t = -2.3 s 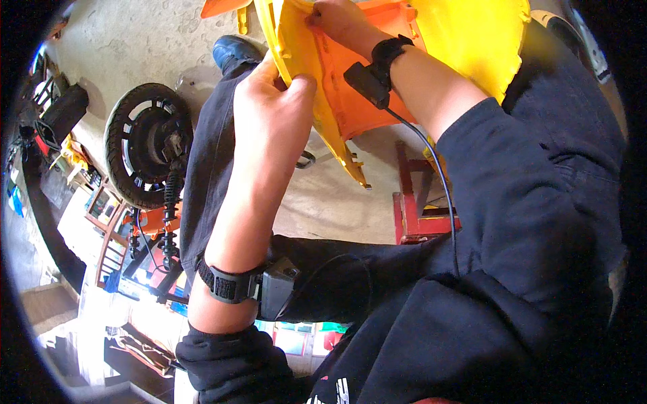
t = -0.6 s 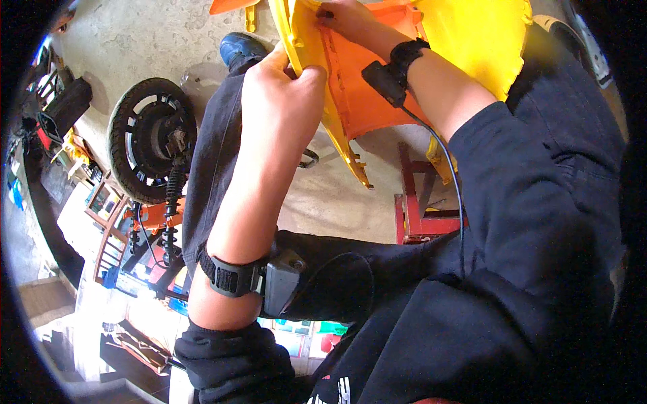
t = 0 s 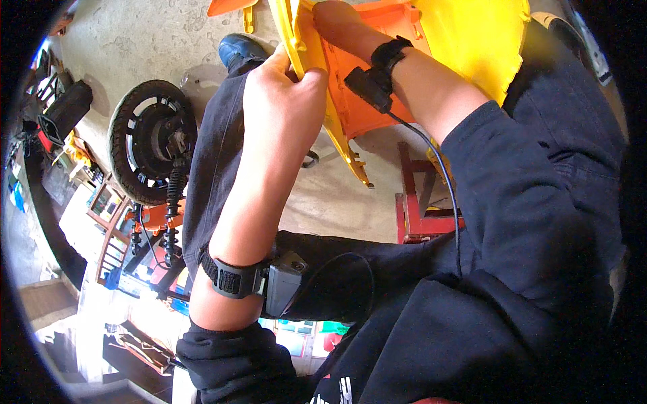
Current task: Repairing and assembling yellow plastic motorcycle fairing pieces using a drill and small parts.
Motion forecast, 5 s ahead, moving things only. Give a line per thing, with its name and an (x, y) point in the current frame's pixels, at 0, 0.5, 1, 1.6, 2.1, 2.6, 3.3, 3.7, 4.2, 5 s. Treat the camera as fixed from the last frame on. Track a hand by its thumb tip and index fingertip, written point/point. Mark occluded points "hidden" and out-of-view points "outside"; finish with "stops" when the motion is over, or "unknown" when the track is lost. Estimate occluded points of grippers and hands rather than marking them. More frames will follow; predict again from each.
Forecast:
yellow and orange plastic fairing: (386, 55) (387, 56) (381, 56) (382, 55) (380, 56) (381, 56) (379, 69) (380, 74) (388, 68) (382, 64)
left hand: (315, 68)/(316, 59) (313, 70)/(314, 60) (310, 69)/(313, 60) (309, 69)/(311, 62) (309, 68)/(311, 60) (309, 70)/(312, 62) (296, 80)/(303, 66) (298, 72)/(303, 59) (313, 61)/(306, 52) (312, 106)/(316, 91)
right hand: (315, 18)/(316, 20) (313, 21)/(318, 17) (314, 18)/(316, 19) (318, 18)/(319, 18) (318, 22)/(320, 17) (318, 21)/(318, 22) (311, 24)/(313, 21) (339, 43)/(341, 38) (341, 129)/(343, 128) (351, 105)/(349, 117)

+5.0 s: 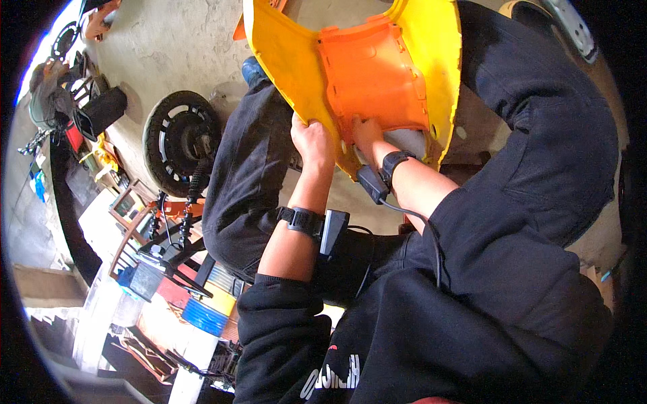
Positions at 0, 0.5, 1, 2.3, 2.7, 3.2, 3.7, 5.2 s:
yellow and orange plastic fairing: (372, 77) (368, 79) (365, 78) (366, 84) (366, 86) stops
left hand: (312, 111)/(314, 99) (297, 98)/(299, 93) (293, 99)/(299, 95) (297, 102)/(297, 92) (294, 101)/(296, 90) (303, 99)/(303, 85) (298, 101)/(299, 87) (306, 110)/(310, 97)
right hand: (352, 117)/(352, 129) (353, 104)/(356, 87) (338, 115)/(336, 84) (349, 110)/(334, 89) (349, 115)/(334, 91) (344, 113)/(334, 95) (349, 116)/(333, 92) (339, 125)/(337, 94)

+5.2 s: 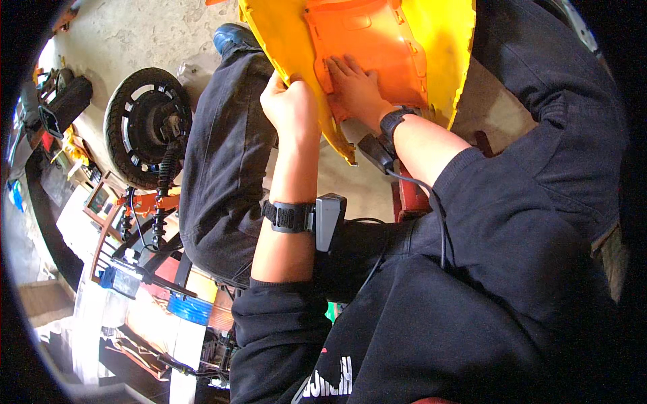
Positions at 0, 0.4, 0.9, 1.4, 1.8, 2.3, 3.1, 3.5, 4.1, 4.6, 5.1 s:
left hand: (297, 75)/(302, 59) (290, 72)/(290, 56) (292, 50)/(280, 35) (275, 28)/(284, 25) (277, 47)/(281, 43) (271, 50)/(275, 41) (268, 43)/(270, 32) (256, 38)/(268, 29) (240, 32)/(261, 25) (253, 41)/(264, 35) (269, 64)/(267, 50)
right hand: (329, 94)/(328, 59) (328, 91)/(328, 54) (328, 91)/(324, 57) (330, 91)/(329, 56) (330, 99)/(324, 61) (330, 94)/(326, 59) (329, 93)/(325, 57) (334, 90)/(327, 56) (331, 107)/(327, 62) (326, 100)/(325, 64) (329, 108)/(325, 66)

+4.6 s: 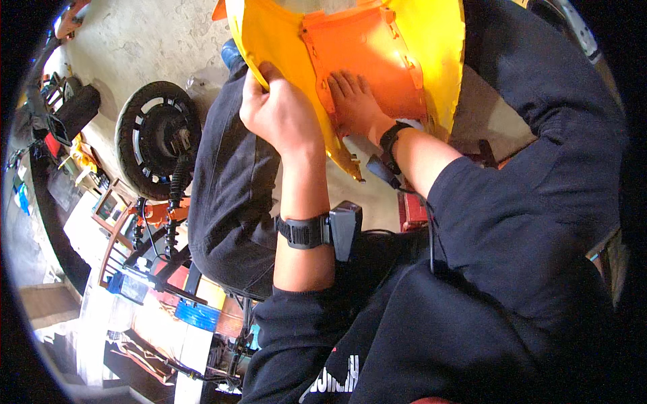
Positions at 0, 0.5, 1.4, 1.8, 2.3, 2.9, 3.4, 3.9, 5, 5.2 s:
yellow and orange plastic fairing: (364, 65) (366, 63) (346, 60) (344, 52) (350, 50) (351, 51) (356, 46) (356, 45) (345, 50) (371, 45)
left hand: (264, 61)/(274, 54) (280, 83)/(278, 69) (279, 89)/(281, 73) (290, 88)/(288, 59) (300, 91)/(287, 56) (305, 87)/(293, 52) (306, 81)/(291, 51) (305, 80)/(293, 49) (293, 82)/(282, 55) (316, 71)/(307, 42)
right hand: (335, 113)/(333, 78) (337, 121)/(333, 79) (312, 42)/(315, 39) (311, 33)/(314, 30) (304, 36)/(303, 31) (299, 36)/(303, 33) (302, 28)/(304, 28) (285, 26)/(291, 26) (299, 39)/(300, 39) (306, 23)/(304, 29)

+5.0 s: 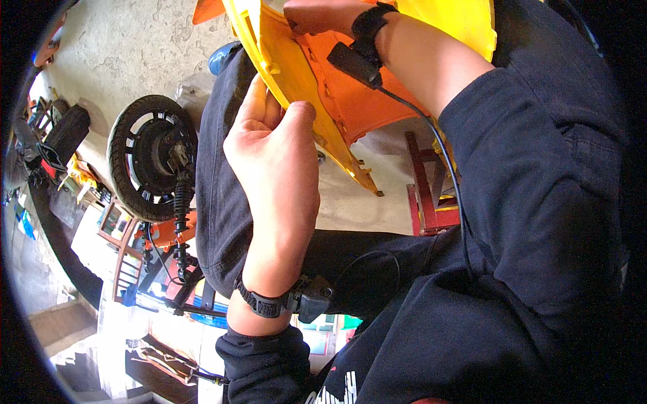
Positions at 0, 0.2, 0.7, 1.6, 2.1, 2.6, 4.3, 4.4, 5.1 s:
yellow and orange plastic fairing: (362, 61) (394, 55) (380, 58) (373, 60) (384, 58) (296, 83) (348, 67) (345, 68) (360, 64)
left hand: (303, 103)/(286, 67) (330, 90)/(315, 51) (318, 96)/(305, 59) (315, 96)/(302, 59) (318, 94)/(305, 57) (297, 107)/(284, 71) (299, 101)/(291, 66) (305, 98)/(296, 63) (311, 93)/(305, 58)
right hand: (298, 34)/(299, 33) (306, 17)/(303, 23) (295, 26)/(293, 32) (306, 30)/(309, 27) (306, 26)/(306, 25) (291, 29)/(295, 27) (287, 30)/(290, 28) (288, 28)/(291, 28) (303, 29)/(303, 26)

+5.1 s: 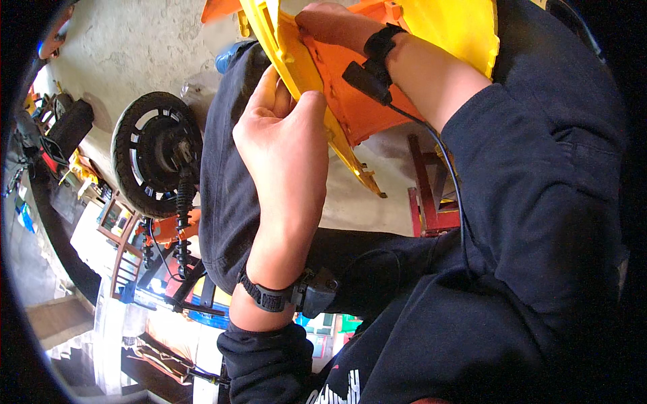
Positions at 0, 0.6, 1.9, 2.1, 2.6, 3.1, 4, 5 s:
yellow and orange plastic fairing: (366, 66) (324, 80) (382, 47) (393, 45) (385, 79) (381, 82) (387, 82) (383, 89)
blue and black cordless drill: hidden hidden outside outside outside outside outside (353, 8)
left hand: (318, 93)/(312, 59) (308, 97)/(298, 65) (347, 88)/(309, 58) (344, 88)/(302, 59) (318, 80)/(301, 60) (304, 82)/(294, 61) stops
right hand: (307, 32)/(307, 29) (290, 31)/(292, 31) outside outside outside outside outside outside

